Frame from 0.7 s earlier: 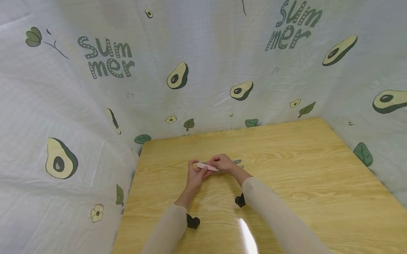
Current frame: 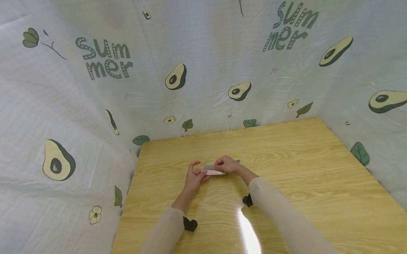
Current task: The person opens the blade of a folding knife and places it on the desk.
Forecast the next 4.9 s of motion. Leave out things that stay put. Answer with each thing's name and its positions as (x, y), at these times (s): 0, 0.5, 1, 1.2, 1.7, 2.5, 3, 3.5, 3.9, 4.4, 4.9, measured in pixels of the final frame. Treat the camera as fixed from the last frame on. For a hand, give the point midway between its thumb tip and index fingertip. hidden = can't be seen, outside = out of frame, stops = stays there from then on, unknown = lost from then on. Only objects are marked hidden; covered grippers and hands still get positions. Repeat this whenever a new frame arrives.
pink folding knife: (215, 172) (217, 175) (218, 175) (218, 175) (220, 174) (222, 181) (221, 173) (222, 171) (223, 174) (225, 177) (226, 177)
left hand: (204, 168) (209, 171) (211, 172) (211, 171) (210, 172) (208, 174) (204, 171) (203, 172) (204, 174) stops
right hand: (214, 171) (215, 173) (214, 174) (214, 173) (218, 162) (228, 166) (238, 165) (240, 169) (244, 169) (246, 174) (248, 172)

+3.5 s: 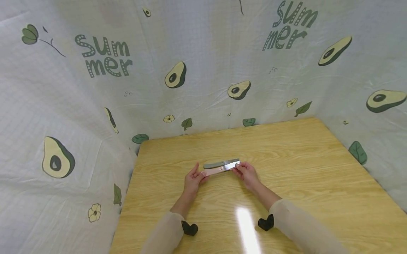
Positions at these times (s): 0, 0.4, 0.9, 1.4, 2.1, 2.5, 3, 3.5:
pink folding knife: (221, 169) (222, 172) (225, 175) stops
right hand: (239, 167) (243, 168) (245, 172) (247, 170) stops

